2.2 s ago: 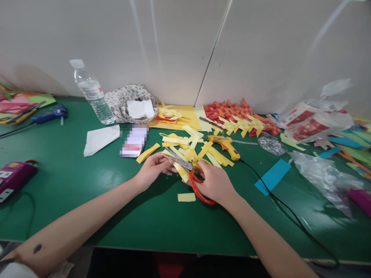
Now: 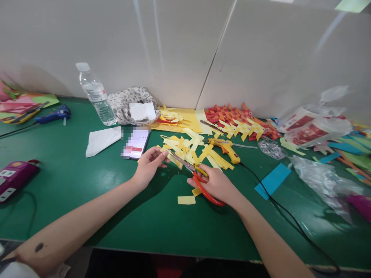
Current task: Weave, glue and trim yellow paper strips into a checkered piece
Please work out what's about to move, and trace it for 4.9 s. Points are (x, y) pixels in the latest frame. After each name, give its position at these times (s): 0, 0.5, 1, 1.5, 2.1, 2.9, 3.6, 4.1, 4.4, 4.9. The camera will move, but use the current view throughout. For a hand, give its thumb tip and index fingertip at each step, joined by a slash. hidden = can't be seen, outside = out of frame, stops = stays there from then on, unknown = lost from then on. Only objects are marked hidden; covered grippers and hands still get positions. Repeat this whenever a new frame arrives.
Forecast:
red and yellow handled scissors: (193, 169) (192, 170) (192, 170) (192, 169) (192, 170) (191, 170) (191, 170) (191, 171) (209, 159) (211, 156)
woven yellow checkered paper piece: (176, 156) (179, 164) (181, 165) (182, 167) (183, 169) (182, 170) (182, 170) (181, 170) (183, 163) (185, 167)
left hand: (169, 152)/(165, 153) (172, 155)/(169, 158) (173, 157)/(171, 159) (173, 159)/(171, 158) (174, 160)/(172, 160) (174, 160)/(172, 161) (174, 160)/(172, 162) (175, 160)/(171, 163) (170, 152)/(166, 154) (172, 154)/(169, 158)
right hand: (190, 181)/(201, 180) (188, 180)/(202, 179) (186, 180)/(201, 179) (188, 180)/(200, 176) (188, 180)/(198, 174) (186, 180)/(199, 178) (185, 180)/(200, 180) (185, 180)/(201, 180) (197, 164)/(209, 171) (195, 166)/(204, 164)

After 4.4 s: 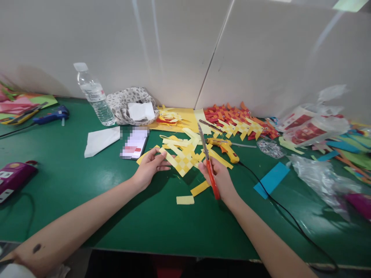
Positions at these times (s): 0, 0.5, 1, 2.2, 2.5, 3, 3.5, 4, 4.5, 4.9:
red and yellow handled scissors: (208, 158) (210, 155) (213, 156) (218, 156) (218, 157) (221, 156) (216, 157) (219, 160) (194, 169) (193, 168)
woven yellow checkered paper piece: (182, 163) (184, 166) (183, 170) (188, 176) (188, 166) (191, 162) (189, 159) (182, 155) (153, 134) (159, 139)
left hand: (168, 152)/(165, 154) (171, 154)/(168, 158) (163, 148)/(169, 156) (182, 176)/(179, 178) (179, 168)/(181, 176) (181, 171)/(182, 176) (179, 169)/(178, 169) (177, 166)/(176, 165) (160, 147)/(155, 143) (166, 155)/(163, 144)
right hand: (196, 163)/(208, 171) (193, 166)/(203, 164) (194, 169)/(206, 166) (198, 167)/(210, 164) (195, 170)/(207, 165) (199, 164)/(209, 162) (196, 168)/(206, 165) (198, 164)/(210, 165) (186, 177)/(197, 174) (187, 176)/(196, 172)

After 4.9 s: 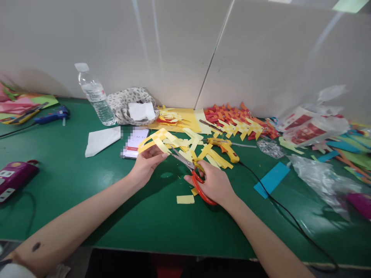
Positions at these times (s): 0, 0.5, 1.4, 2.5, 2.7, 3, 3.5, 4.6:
left hand: (167, 154)/(164, 144) (173, 161)/(171, 150) (173, 162)/(172, 150) (167, 153)/(164, 148) (168, 155)/(163, 149) (168, 155)/(163, 149) (169, 157)/(162, 151) (170, 158)/(164, 151)
right hand: (187, 176)/(196, 172) (185, 178)/(194, 173) (186, 179)/(193, 171) (184, 179)/(199, 178) (184, 178)/(200, 179) (184, 179)/(202, 180) (186, 179)/(196, 174) (183, 180)/(201, 180)

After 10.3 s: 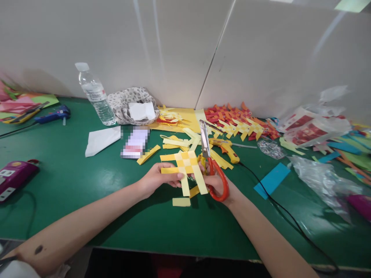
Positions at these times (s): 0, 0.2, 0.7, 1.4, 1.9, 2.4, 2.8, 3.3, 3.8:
red and yellow handled scissors: (208, 157) (205, 156) (203, 157) (213, 154) (219, 153) (221, 152) (217, 155) (220, 154) (215, 157)
left hand: (184, 176)/(181, 177) (184, 176)/(180, 177) (186, 179)/(181, 181) (184, 175)/(178, 174) (184, 176)/(174, 177) (181, 171)/(174, 170) stops
right hand: (191, 176)/(203, 172) (189, 180)/(195, 175) (188, 181)/(192, 175) (194, 168)/(205, 166) (195, 168)/(205, 165) (197, 165)/(208, 164) (194, 170)/(205, 166) (197, 163)/(207, 164) (192, 173)/(204, 168)

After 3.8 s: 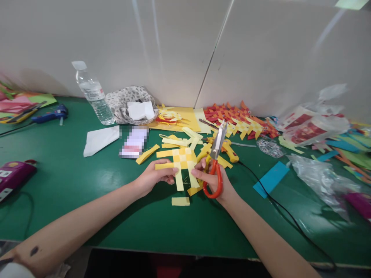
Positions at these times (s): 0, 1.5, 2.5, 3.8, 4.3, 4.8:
red and yellow handled scissors: (214, 156) (209, 159) (219, 163) (189, 168) stops
woven yellow checkered paper piece: (183, 159) (184, 181) (185, 157) (178, 170) stops
left hand: (180, 169)/(173, 171) (176, 172)/(179, 168) (174, 161)/(170, 159) (176, 160)/(173, 164) (174, 161)/(173, 163) (173, 159)/(172, 161)
right hand: (191, 173)/(203, 167) (191, 177)/(202, 173) (198, 165)/(210, 164) (185, 175)/(192, 166) stops

